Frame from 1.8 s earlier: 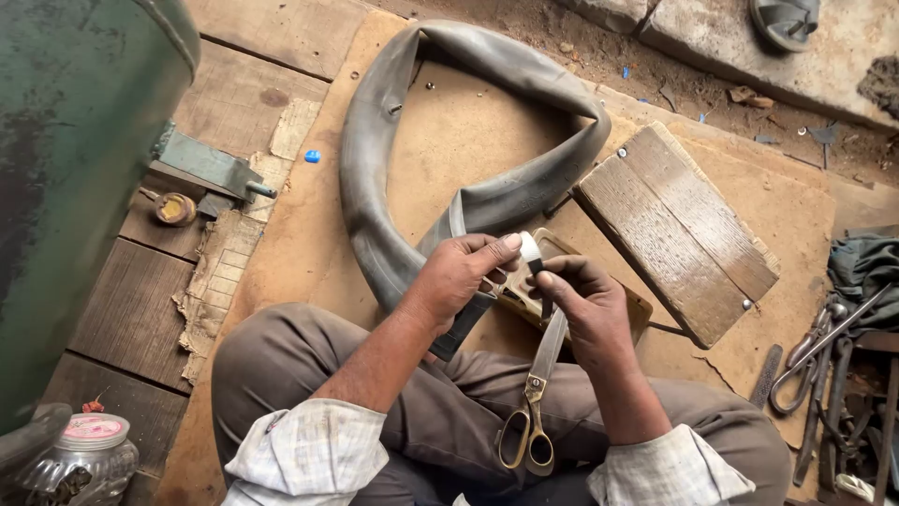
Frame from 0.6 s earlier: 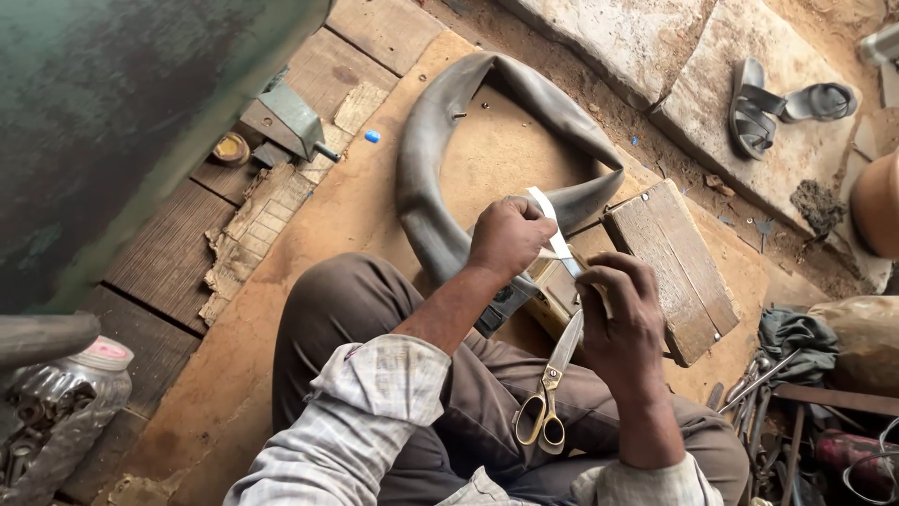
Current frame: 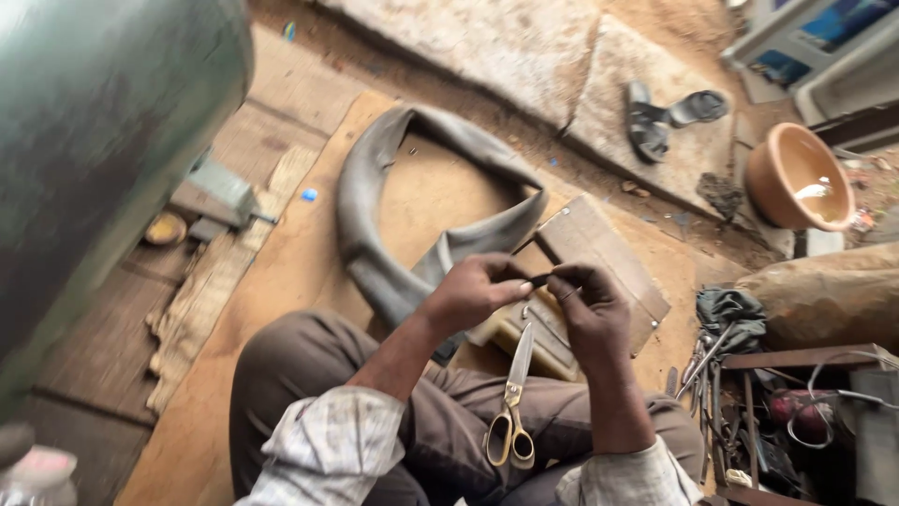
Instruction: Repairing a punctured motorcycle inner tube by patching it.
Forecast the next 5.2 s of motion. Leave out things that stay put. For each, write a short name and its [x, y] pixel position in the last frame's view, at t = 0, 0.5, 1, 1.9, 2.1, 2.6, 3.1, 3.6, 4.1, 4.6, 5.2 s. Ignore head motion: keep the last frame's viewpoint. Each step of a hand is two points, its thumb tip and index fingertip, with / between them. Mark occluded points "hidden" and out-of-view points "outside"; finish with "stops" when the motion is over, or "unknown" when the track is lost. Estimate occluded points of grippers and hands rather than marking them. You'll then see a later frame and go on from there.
brass-handled scissors: [514, 396] [524, 392] [545, 374] [597, 326] [598, 331] [547, 339] [533, 336] [535, 338] [528, 338] [512, 321] [511, 321]
black rubber strip with white backing: [531, 282] [508, 271] [495, 274] [486, 283] [485, 289] [491, 288] [501, 292] [500, 295] [502, 298] [491, 282] [491, 283]
left hand: [528, 290]/[529, 287] [510, 265]/[510, 264] [505, 256]/[503, 262] [502, 256]/[503, 262] [502, 256]/[504, 260] [507, 272]/[508, 275] [510, 286]/[507, 289] [511, 291]/[511, 289] [510, 298]/[508, 299] [493, 284]/[497, 282] [497, 285]/[495, 283]
right hand: [554, 282]/[559, 272] [502, 393]/[536, 392] [529, 382]/[552, 380] [609, 351]/[593, 342] [605, 351]/[569, 347] [521, 380]/[542, 372] [502, 376]/[527, 358] [505, 377]/[531, 378] [498, 376]/[529, 371] [481, 361]/[505, 350] [480, 360]/[501, 341]

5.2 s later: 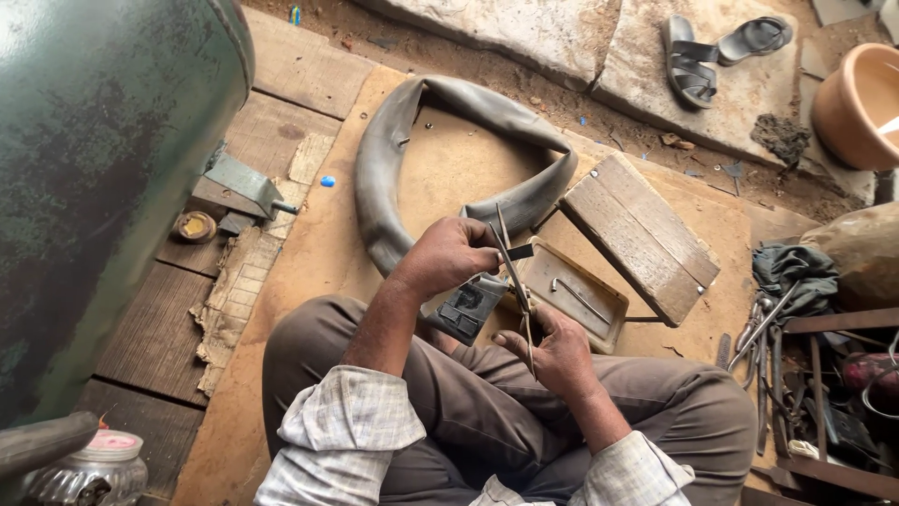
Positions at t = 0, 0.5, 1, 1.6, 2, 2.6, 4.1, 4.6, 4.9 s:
brass-handled scissors: [521, 297] [526, 300] [540, 310] [632, 281] [679, 251] [705, 250] [639, 261] stops
black rubber strip with white backing: [499, 259] [500, 259] [507, 269] [512, 264] [513, 248] [654, 193] [609, 211] stops
small black rubber patch: hidden hidden hidden hidden hidden hidden hidden [532, 279] [482, 262]
left hand: [505, 260]/[504, 259] [499, 263]/[501, 260] [509, 272]/[513, 269] [515, 255]/[516, 250] [525, 241]/[510, 245] [645, 189]/[645, 182] [410, 240]/[425, 239] [404, 240]/[420, 233] [411, 240]/[421, 233]
right hand: [494, 339]/[516, 318] [496, 340]/[526, 331] [513, 348]/[548, 348] [602, 313]/[639, 320] [671, 286]/[691, 278] [649, 223]/[659, 213] [644, 267]/[641, 257] [547, 280]/[545, 270] [497, 266]/[497, 255]

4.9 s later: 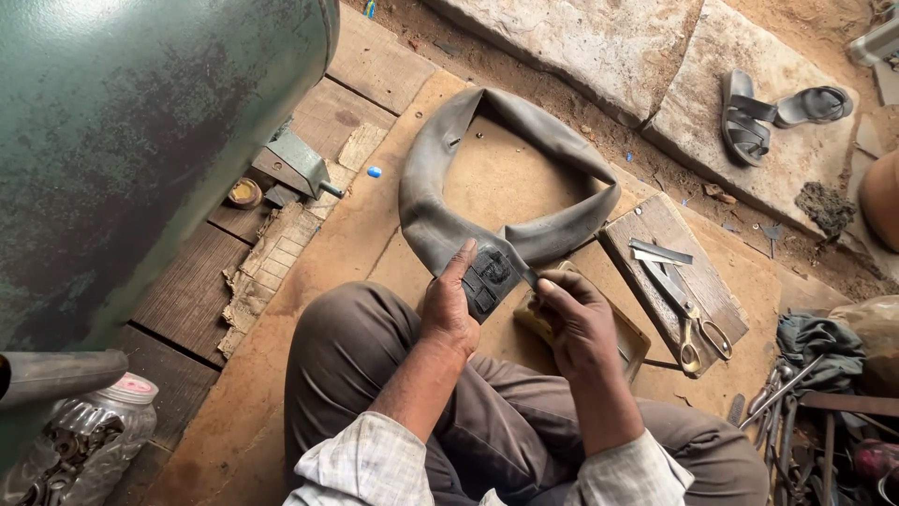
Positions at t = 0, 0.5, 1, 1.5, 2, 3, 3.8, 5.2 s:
grey rubber inner tube: [421, 211] [429, 211] [431, 210] [430, 209] [430, 209] [428, 209] [430, 209] [387, 154]
left hand: [468, 244]/[475, 240] [480, 247]/[477, 250] [479, 249]/[480, 248] [479, 249]/[483, 246] [481, 250]/[485, 250] [467, 247]/[472, 256] [486, 260]/[485, 252] [402, 183]/[408, 167]
right hand: [547, 285]/[547, 275] [524, 281]/[534, 266] [523, 280]/[533, 266] [529, 281]/[541, 271] [523, 283]/[536, 271] [543, 282]/[544, 275] [536, 285]/[536, 274] [541, 296]/[538, 285]

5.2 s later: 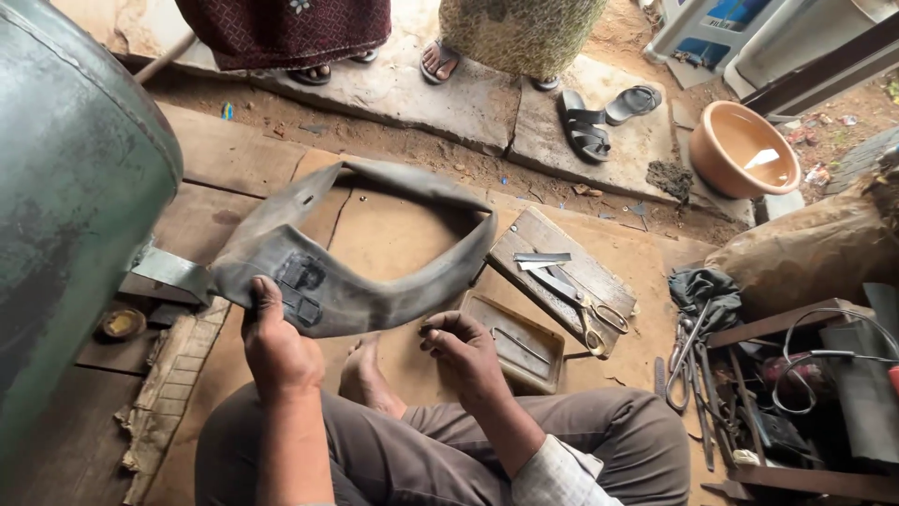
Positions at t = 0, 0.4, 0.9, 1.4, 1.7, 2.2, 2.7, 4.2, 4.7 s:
grey rubber inner tube: [260, 246] [282, 259] [312, 284] [311, 285] [309, 286] [306, 284] [308, 285] [335, 263] [331, 269]
small black rubber patch: [426, 332] [422, 337] [433, 323] [404, 330] [399, 330] [399, 326] stops
left hand: [257, 279]/[266, 259] [280, 278]/[308, 266] [356, 305]/[378, 301] [369, 317]/[381, 311] [371, 320]/[381, 316] [373, 324]/[383, 318] [375, 326]/[383, 317] [373, 306]/[387, 301] [372, 304]/[386, 301]
right hand: [433, 334]/[429, 325] [432, 340]/[424, 332] [443, 329]/[440, 322] [416, 333]/[413, 325] [409, 335]/[407, 327] [409, 331]/[409, 322] [412, 330]/[412, 319] [410, 326]/[410, 305] [403, 331]/[403, 306]

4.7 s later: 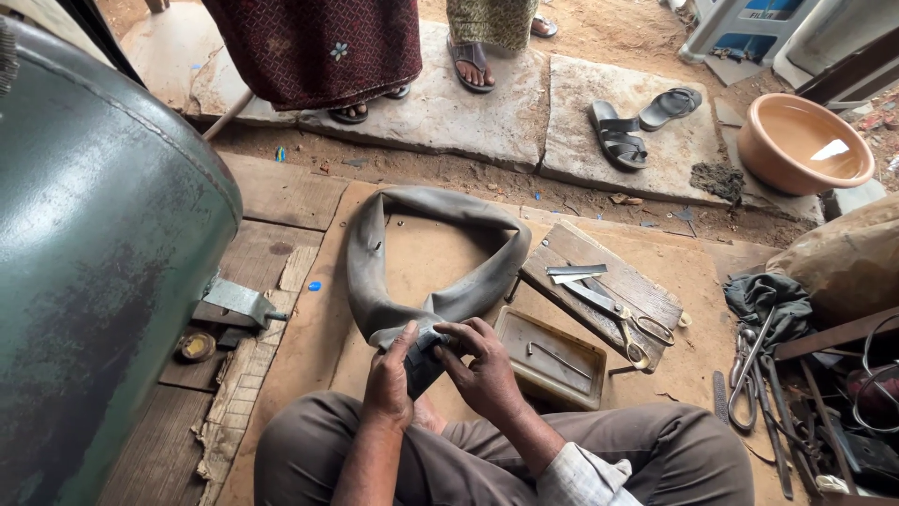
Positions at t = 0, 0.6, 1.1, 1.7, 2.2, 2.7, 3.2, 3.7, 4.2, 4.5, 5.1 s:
grey rubber inner tube: [368, 292] [357, 297] [356, 302] [351, 301] [348, 301] [347, 299] [349, 300] [348, 299] [352, 299] [352, 301] [360, 299]
left hand: [407, 326]/[421, 323] [404, 326]/[420, 324] [404, 324]/[417, 320] [406, 328]/[415, 324] [406, 336]/[419, 331] [409, 337]/[423, 336] [421, 348]/[428, 336] [432, 351]/[431, 332] [429, 349]/[428, 330] [403, 323]/[414, 318] [401, 325]/[413, 321]
right hand: [436, 353]/[436, 329] [437, 354]/[437, 336] [443, 356]/[442, 345] [458, 361]/[455, 350] [447, 348]/[444, 337] [442, 344]/[441, 337] [440, 341]/[439, 333] [439, 339]/[438, 332] [449, 334]/[445, 320] [463, 340]/[458, 324] [452, 352]/[454, 341]

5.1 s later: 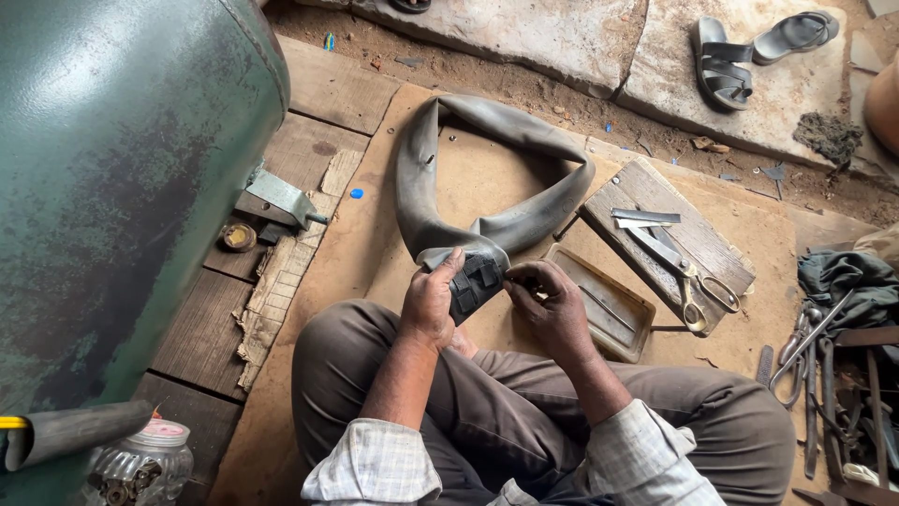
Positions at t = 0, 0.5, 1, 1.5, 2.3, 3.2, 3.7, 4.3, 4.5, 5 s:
brass-handled scissors: [685, 270] [685, 270] [685, 270] [685, 270] [683, 267] [741, 322] [601, 290] [539, 298] [536, 297] [557, 273]
right hand: [506, 287]/[509, 276] [507, 285]/[508, 276] [487, 282]/[487, 253] [486, 288]/[490, 252] [674, 278]/[684, 256] [729, 333]/[744, 318] [624, 276]/[601, 288] [519, 305]/[509, 303] [508, 301]/[505, 304] [538, 275]/[545, 275]

